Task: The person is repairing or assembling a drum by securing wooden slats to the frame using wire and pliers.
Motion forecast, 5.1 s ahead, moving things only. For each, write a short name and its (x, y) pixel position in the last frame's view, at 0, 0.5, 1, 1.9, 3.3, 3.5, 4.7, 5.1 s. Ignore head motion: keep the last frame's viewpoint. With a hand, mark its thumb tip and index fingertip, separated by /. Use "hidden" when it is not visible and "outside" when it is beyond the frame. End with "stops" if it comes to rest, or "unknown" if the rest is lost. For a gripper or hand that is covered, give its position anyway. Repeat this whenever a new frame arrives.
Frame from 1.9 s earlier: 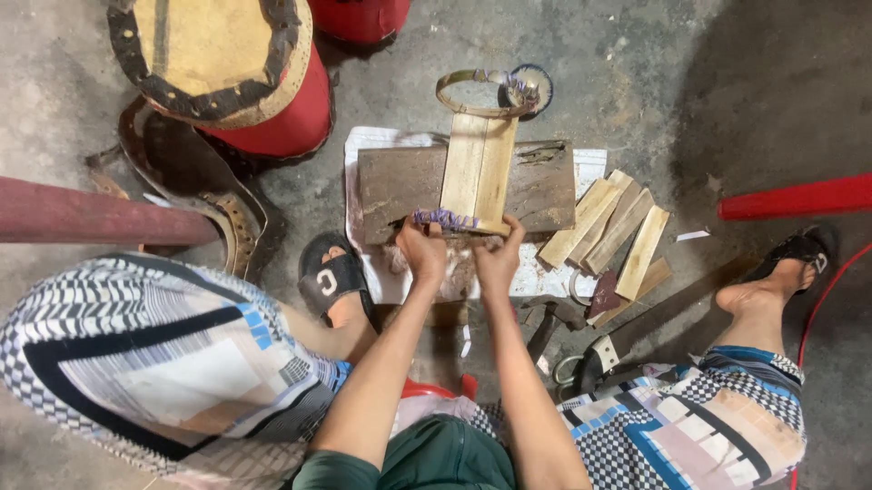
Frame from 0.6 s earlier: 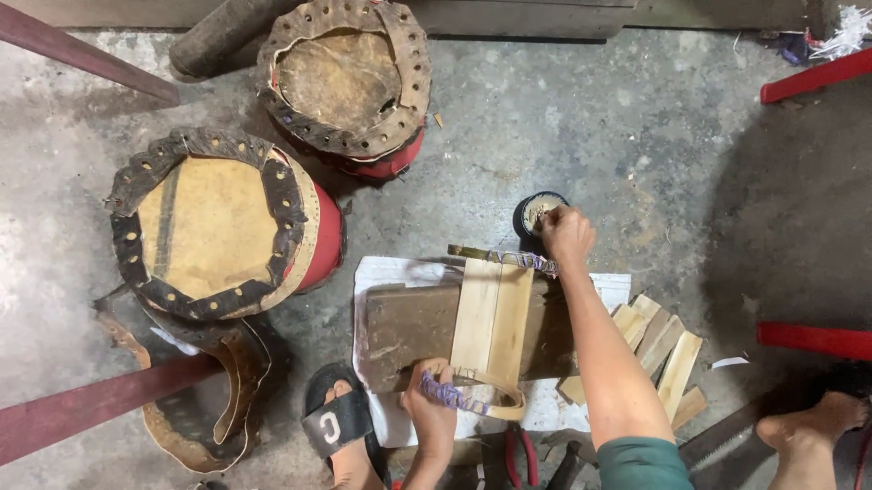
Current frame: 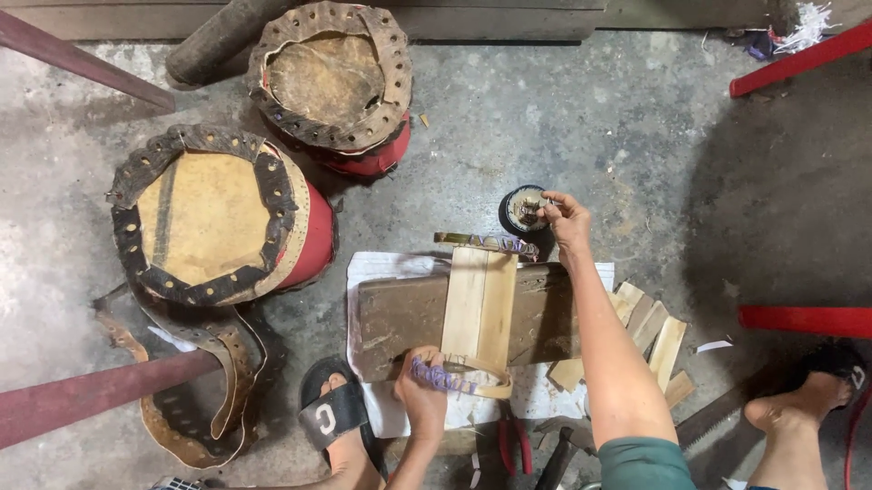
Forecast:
left hand: (441, 360)/(442, 356) (436, 354)/(440, 356) (438, 354)/(441, 356) (444, 364)/(435, 356) (457, 359)/(455, 351) stops
right hand: (544, 204)/(544, 193) (523, 212)/(527, 210) (537, 201)/(534, 208) (537, 378)/(539, 374) (530, 378)/(529, 375) (530, 377)/(529, 375) (508, 390)/(514, 389) (490, 388)/(490, 385)

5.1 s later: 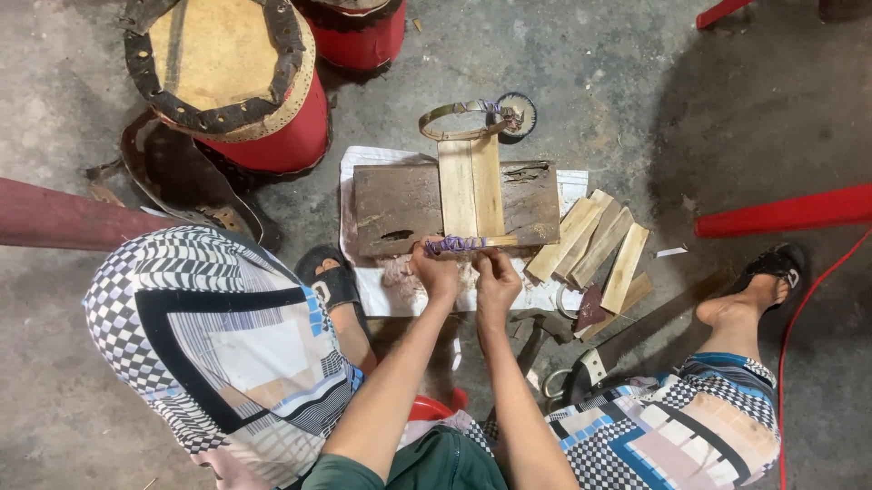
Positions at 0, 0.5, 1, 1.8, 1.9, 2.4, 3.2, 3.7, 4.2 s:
left hand: (449, 252)/(446, 246) (451, 255)/(448, 247) (452, 254)/(451, 248) (453, 248)/(451, 247) (454, 250)/(451, 247) (451, 246)/(449, 246) (462, 250)/(456, 248) (459, 247)/(465, 260) (460, 248)/(466, 258)
right hand: (480, 254)/(479, 251) (477, 250)/(475, 252) (475, 249)/(473, 255) (473, 254)/(471, 257) (473, 253)/(468, 257) (469, 253)/(470, 263) (471, 245)/(472, 259) stops

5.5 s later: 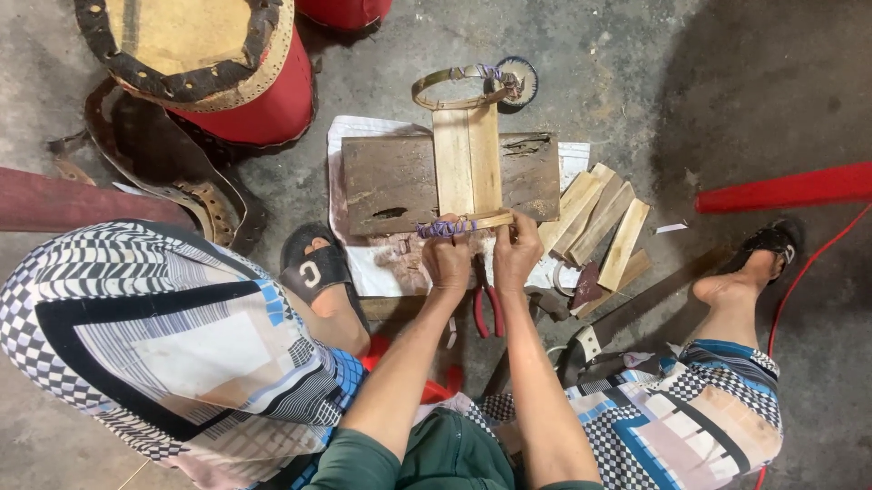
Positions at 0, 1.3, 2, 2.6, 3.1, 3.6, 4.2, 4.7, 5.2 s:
red-handled pliers: (486, 302) (480, 269) (474, 246) (477, 249) (500, 238) (491, 244) (478, 250) stops
left hand: (458, 235)/(459, 245) (458, 232)/(461, 222) (455, 236)/(457, 243) (461, 222)/(462, 239) (455, 231)/(456, 246) (456, 232)/(456, 248) (457, 231)/(452, 230) (455, 228)/(454, 240) (454, 231)/(455, 239)
right hand: (502, 220)/(502, 209) (468, 287)/(481, 256) (471, 257)/(478, 235) (470, 255)/(479, 238) (489, 245)/(502, 226) (484, 253)/(494, 235) (468, 272)/(477, 248) (469, 272)/(481, 246) (472, 265)/(486, 243)

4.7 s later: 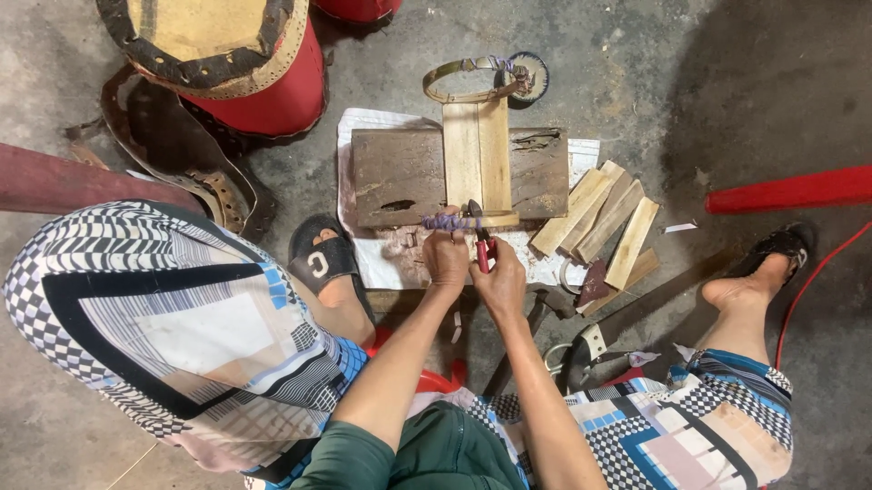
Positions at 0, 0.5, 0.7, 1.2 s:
left hand: (462, 222)/(460, 235) (461, 226)/(462, 234) (461, 228)/(455, 227) (462, 219)/(460, 209)

